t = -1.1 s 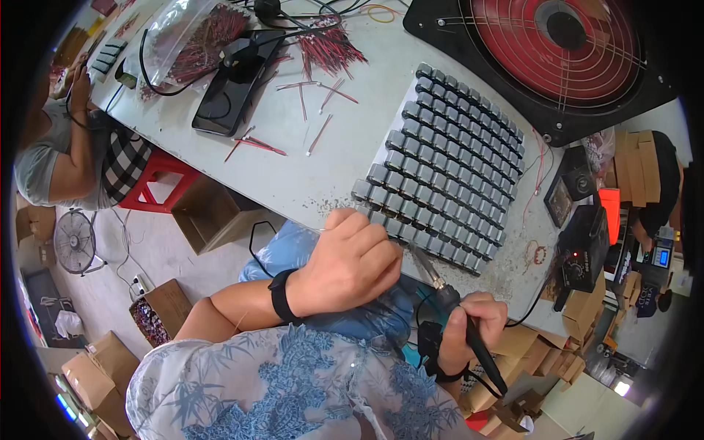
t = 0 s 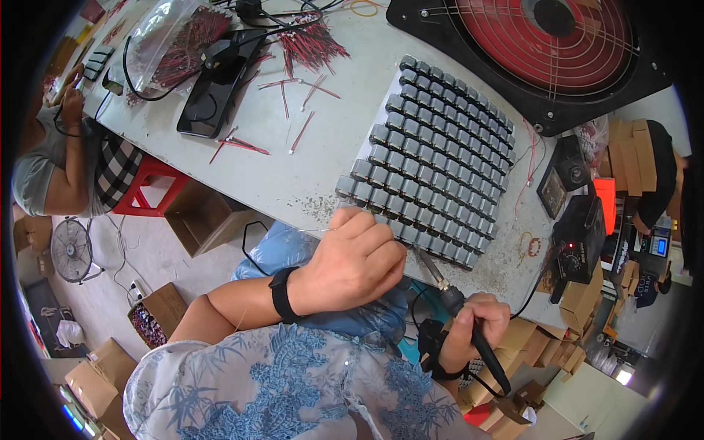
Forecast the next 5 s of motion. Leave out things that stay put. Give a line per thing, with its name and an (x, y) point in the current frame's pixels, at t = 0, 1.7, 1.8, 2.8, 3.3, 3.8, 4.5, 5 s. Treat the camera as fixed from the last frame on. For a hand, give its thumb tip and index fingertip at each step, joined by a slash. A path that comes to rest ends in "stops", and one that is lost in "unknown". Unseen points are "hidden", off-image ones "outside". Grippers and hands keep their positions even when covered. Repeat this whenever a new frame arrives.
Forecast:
black soldering iron: (454, 301) (461, 308) (461, 308) (458, 306) (456, 302) (465, 309) stops
thin solder wire: (409, 249) (415, 252) (415, 252) (413, 250) (415, 249) (425, 251) (425, 252) (432, 253)
left hand: (395, 258)/(401, 254) (398, 259)/(406, 255) (398, 259)/(406, 254) (397, 255)/(405, 251) (399, 255)/(406, 249) (409, 260)/(417, 253) (407, 257)/(418, 249) (410, 264)/(425, 257)
right hand: (460, 311)/(476, 307) (470, 316)/(481, 315) (469, 316)/(480, 314) (464, 314)/(477, 312) (463, 313)/(476, 311) (477, 317)/(482, 319) (480, 319)/(489, 317) (480, 321)/(485, 323)

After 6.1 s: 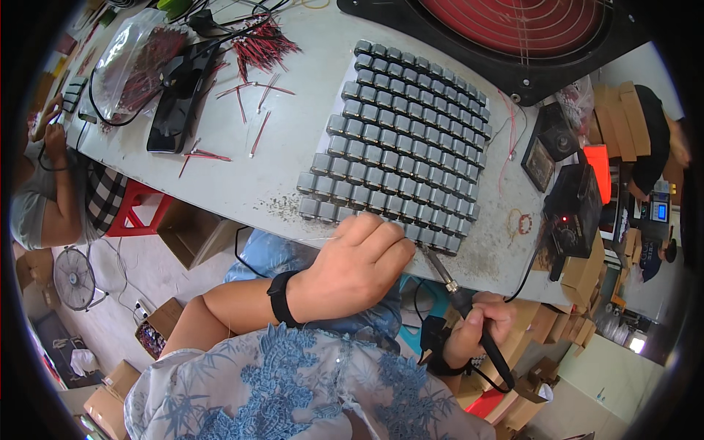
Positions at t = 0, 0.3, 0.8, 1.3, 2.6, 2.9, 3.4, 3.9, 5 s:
thin solder wire: (417, 244) (415, 244) (416, 246) (420, 245) (421, 248) (422, 248) (417, 246) (430, 248) (434, 251)
left hand: (392, 260)/(408, 250) (390, 254)/(408, 243) (390, 252)/(406, 243) (395, 253)/(412, 244) (396, 249)/(411, 240) (399, 256)/(415, 247) (394, 255)/(412, 246) (401, 255)/(420, 246) (407, 255)/(425, 246)

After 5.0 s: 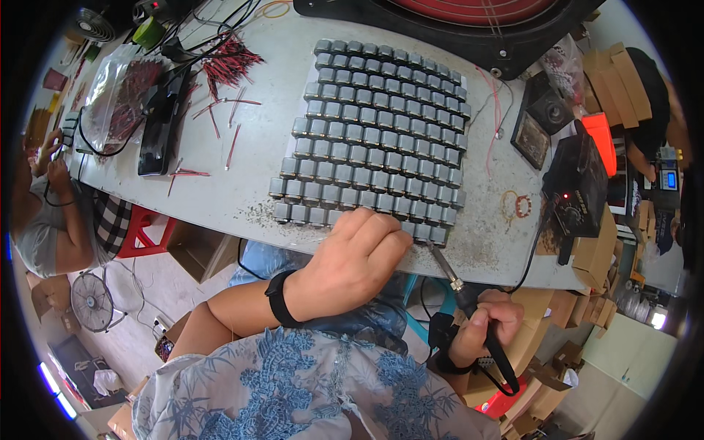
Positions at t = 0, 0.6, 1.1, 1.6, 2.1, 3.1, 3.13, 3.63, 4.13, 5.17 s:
black soldering iron: (468, 299) (489, 279) (453, 284) (517, 276) (477, 301) (462, 298) (462, 298) (473, 299) (463, 295) (465, 297)
thin solder wire: (418, 244) (367, 259) (324, 270) (408, 287) (388, 264) (389, 257) stops
left hand: (391, 251)/(405, 241) (391, 288)/(412, 267) (384, 323)/(404, 311) (362, 299)/(373, 289) (353, 279)/(359, 279) (358, 275)/(365, 273) stops
right hand: (474, 312)/(488, 308) (472, 311)/(485, 287) (416, 306)/(434, 304) (479, 302)/(511, 285) (487, 314)/(495, 298) (468, 308)/(482, 302) (468, 308)/(482, 302) (480, 310)/(492, 305) (471, 305)/(485, 300) (473, 308)/(487, 303)

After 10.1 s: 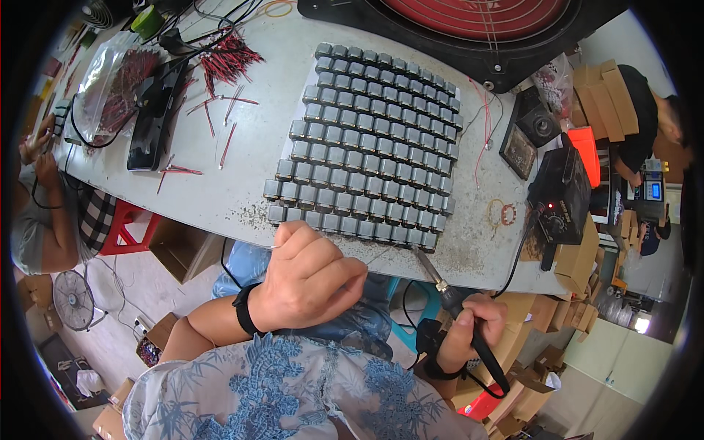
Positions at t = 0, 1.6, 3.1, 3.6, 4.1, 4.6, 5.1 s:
black soldering iron: (453, 300) (455, 302) (458, 299) (471, 299) (559, 219) (565, 155) (609, 183)
thin solder wire: (380, 255) (383, 258) (399, 259) (405, 257) (391, 261) stops
left hand: (351, 271)/(361, 268) (356, 274)/(365, 269) (372, 274)/(380, 271) (378, 272)/(389, 270) (364, 267)/(369, 270) stops
right hand: (460, 311)/(472, 307) (463, 314)/(473, 306) (467, 311)/(475, 307) (484, 311)/(491, 305) (560, 226)/(568, 221) (556, 134)/(560, 133) (623, 206)/(617, 180)

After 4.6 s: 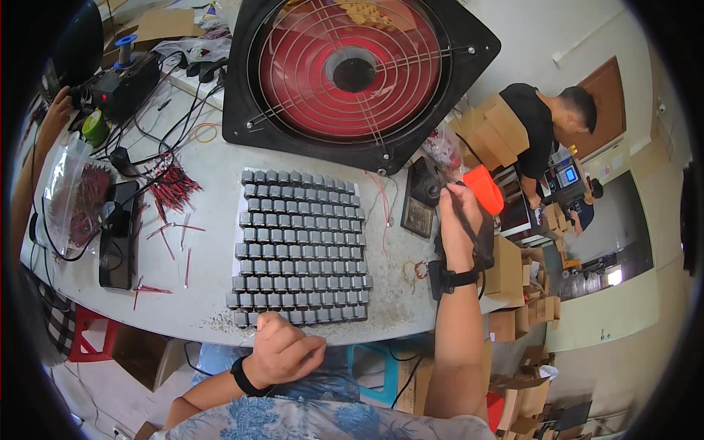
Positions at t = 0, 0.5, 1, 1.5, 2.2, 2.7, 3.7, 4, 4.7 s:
black soldering iron: (458, 207) (500, 214) (499, 244) (498, 249) (462, 240) (438, 220) (431, 212) (428, 226) (444, 231)
black soldering iron stand with sponge tray: (422, 198) (422, 198) (422, 198) (422, 198) (422, 198) (422, 198) (420, 194) (415, 208) (419, 216)
right hand: (446, 194)/(450, 190) (516, 226)/(508, 207) (507, 258)/(510, 241) (511, 260)/(510, 244) (453, 241)/(455, 226) (432, 239)/(430, 224) (422, 229)/(419, 212) (417, 248)/(416, 231) (444, 233)/(442, 219)

